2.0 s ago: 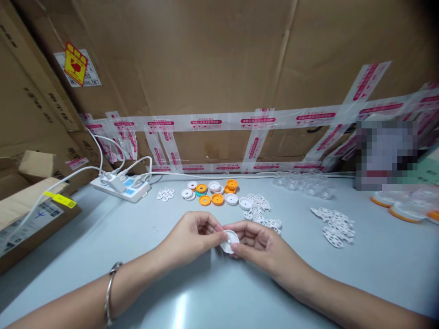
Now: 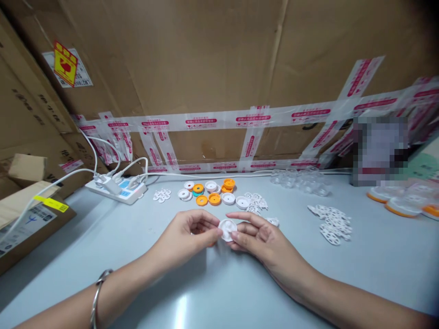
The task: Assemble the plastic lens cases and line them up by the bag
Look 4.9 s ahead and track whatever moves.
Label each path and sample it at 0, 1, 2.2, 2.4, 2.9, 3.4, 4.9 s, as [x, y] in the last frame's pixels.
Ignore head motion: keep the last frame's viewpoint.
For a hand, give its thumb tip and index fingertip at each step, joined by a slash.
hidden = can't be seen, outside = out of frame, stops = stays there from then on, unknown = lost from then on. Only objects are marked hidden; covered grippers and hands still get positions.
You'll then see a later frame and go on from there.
white round base: [228, 229] [231, 231] [227, 238] [227, 237] [226, 238] [229, 240] [228, 231]
left hand: [225, 231]/[223, 230] [222, 237]/[230, 238] [223, 236]/[227, 235] [223, 237]/[230, 237] [223, 239]/[232, 240] [226, 242]/[236, 242] [227, 233]/[227, 227]
right hand: [229, 231]/[225, 218] [232, 227]/[238, 228] [221, 257]/[229, 233] [221, 256]/[229, 233] [225, 242]/[229, 233] [227, 240]/[231, 237] [229, 231]/[230, 226]

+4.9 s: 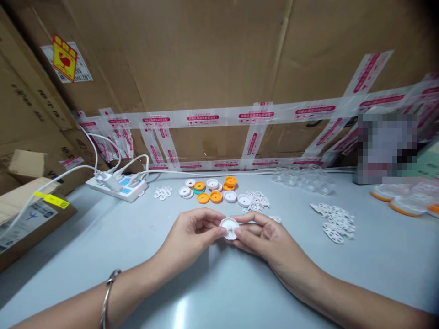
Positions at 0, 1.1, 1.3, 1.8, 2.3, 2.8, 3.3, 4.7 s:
white round base: [230, 228] [231, 228] [230, 229] [231, 233] [233, 235] [233, 237] hidden hidden
orange round cap: hidden [217, 222] [219, 222] [225, 229] [226, 234] [226, 237] [226, 241] [227, 249]
left hand: [229, 230]/[228, 225] [220, 232]/[222, 216] [221, 232]/[222, 216] [223, 239]/[229, 224] [224, 240]/[237, 233] [222, 241]/[235, 241] [219, 239]/[235, 247] [215, 247]/[233, 258]
right hand: [231, 228]/[232, 224] [228, 237]/[231, 223] [228, 239]/[232, 225] [226, 243]/[232, 229] [226, 245]/[230, 228] [228, 245]/[229, 231] [229, 246]/[228, 233] [230, 261]/[222, 243]

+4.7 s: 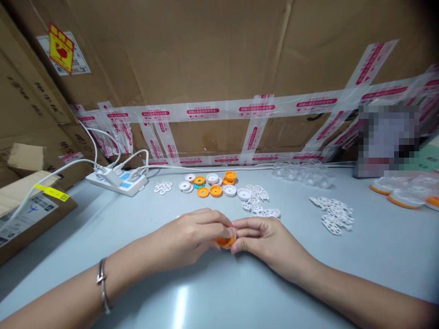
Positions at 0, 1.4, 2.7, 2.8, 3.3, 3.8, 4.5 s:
orange round cap: [226, 239] [224, 225] [228, 222] [228, 222] [226, 224] [221, 230] [219, 225]
left hand: [214, 238]/[233, 248] [224, 240]/[223, 210] [189, 219]/[196, 224] [190, 220]/[197, 224] [196, 210]/[198, 215] [229, 245]/[229, 225] [220, 233]/[225, 222]
right hand: [229, 251]/[222, 234] [226, 235]/[223, 216] [227, 231]/[225, 212] [227, 231]/[225, 212] [226, 235]/[223, 215] [222, 243]/[227, 221] [318, 203]/[307, 200]

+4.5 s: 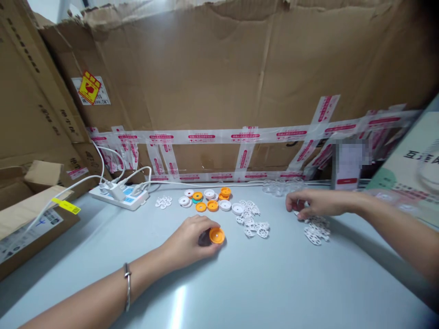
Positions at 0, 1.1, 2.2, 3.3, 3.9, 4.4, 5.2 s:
white oblong cutout piece: [300, 215] [224, 220] [228, 231] [226, 234] [225, 235] [226, 236] [227, 239]
small white cutout piece: hidden [253, 219] [241, 218] [228, 232] [228, 233] [228, 234] [229, 237]
left hand: [218, 244]/[222, 234] [216, 226]/[218, 228] [221, 236]/[222, 232] [221, 238]/[222, 239] [220, 237]/[221, 240] [221, 238]/[222, 242] [222, 240]/[225, 246]
right hand: [301, 216]/[292, 214] [248, 217]/[250, 216] [237, 216]/[242, 216] [236, 238]/[226, 233] [243, 239]/[227, 236] [244, 242]/[227, 239] [250, 254]/[227, 244]

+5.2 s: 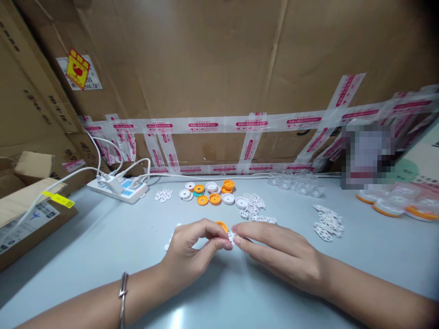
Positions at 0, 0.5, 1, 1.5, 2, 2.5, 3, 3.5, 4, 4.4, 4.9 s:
white oblong cutout piece: [231, 237] [231, 229] [229, 224] [231, 225] [231, 226] [230, 226] [231, 225] [234, 230] [232, 231] stops
small white cutout piece: [233, 235] [234, 227] [232, 223] [233, 225] [233, 226] [233, 226] [233, 225] hidden hidden hidden hidden
small white cutout piece: hidden hidden hidden hidden [263, 206] [259, 194] [251, 199] [240, 218] [236, 228] [235, 228] [234, 231]
left hand: [225, 238]/[229, 244] [226, 233]/[227, 231] [220, 226]/[222, 231] [222, 228]/[224, 232] [223, 229]/[223, 233] [222, 229]/[224, 233] [221, 229]/[223, 232] [225, 233]/[227, 234] [225, 233]/[228, 234] [223, 232]/[226, 235] [225, 235]/[228, 238]
right hand: [257, 254]/[232, 244] [239, 231]/[230, 225] [263, 194]/[266, 199] [265, 204]/[262, 205] [263, 204]/[264, 209] [261, 196]/[262, 191] [251, 199]/[248, 191] [239, 220]/[235, 215] [235, 231]/[230, 227] [236, 231]/[229, 225] [232, 238]/[232, 230]

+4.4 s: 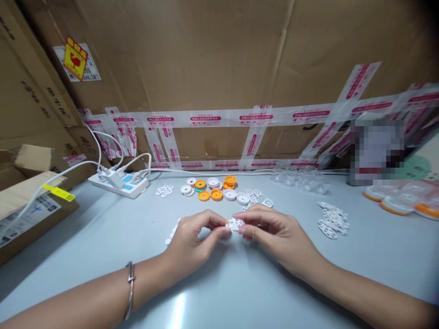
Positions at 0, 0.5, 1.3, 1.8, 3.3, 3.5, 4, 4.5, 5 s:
orange round cap: [226, 230] [226, 230] [222, 226] [226, 228] [230, 225] [226, 215] [225, 213] [224, 215] [231, 224]
white oblong cutout piece: [235, 226] [234, 229] [243, 217] [239, 218] [234, 219] [227, 206] [226, 205] [226, 206] [232, 214]
clear plastic dome: hidden hidden hidden hidden hidden hidden [281, 173] [261, 159] [235, 206]
left hand: [225, 228]/[228, 231] [227, 230]/[230, 233] [229, 234]/[227, 218] [229, 237]/[226, 224] [233, 234]/[229, 216] [230, 222]/[221, 205] [230, 223]/[223, 206] [230, 224]/[225, 208] [234, 233]/[236, 215]
right hand: [239, 227]/[231, 221] [234, 234]/[234, 225] [241, 221]/[243, 215] [239, 221]/[239, 213] [234, 223]/[230, 219] [247, 203]/[244, 192] [276, 171]/[272, 169] [266, 158]/[261, 153] [238, 210]/[224, 205]

